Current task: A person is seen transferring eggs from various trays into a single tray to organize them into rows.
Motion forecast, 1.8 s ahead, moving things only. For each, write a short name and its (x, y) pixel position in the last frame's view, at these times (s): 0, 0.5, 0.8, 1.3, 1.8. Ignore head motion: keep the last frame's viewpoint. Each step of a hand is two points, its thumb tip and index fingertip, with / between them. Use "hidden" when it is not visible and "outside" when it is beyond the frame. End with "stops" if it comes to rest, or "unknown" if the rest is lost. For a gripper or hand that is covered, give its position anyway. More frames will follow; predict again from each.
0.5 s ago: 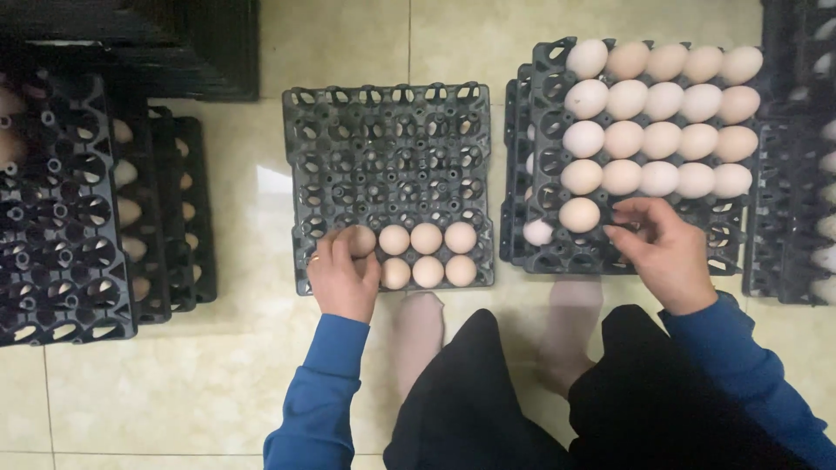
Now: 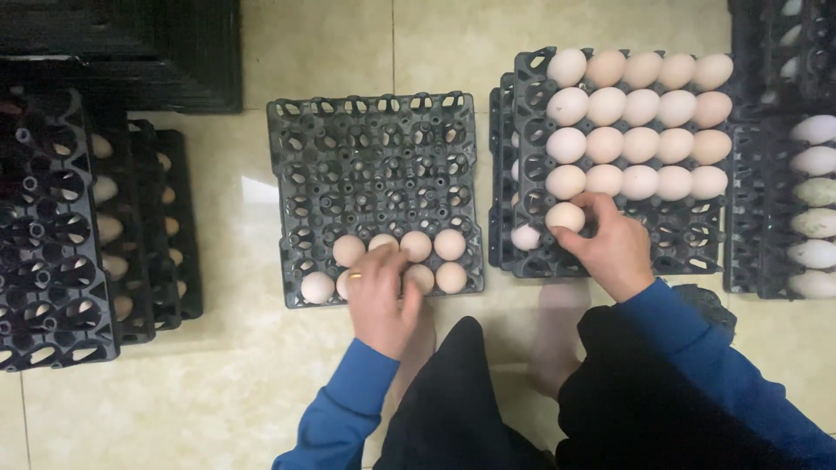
light brown egg: (564, 218) (549, 262) (513, 271) (304, 264) (313, 258)
left hand: (412, 276)/(406, 249) (534, 287)/(544, 242) (510, 284)/(514, 251) (327, 272)/(300, 249) (337, 265)/(303, 236)
right hand: (559, 231)/(580, 205) (549, 279)/(553, 233) (526, 292)/(528, 233) (558, 256)/(560, 223) (729, 240)/(738, 231)

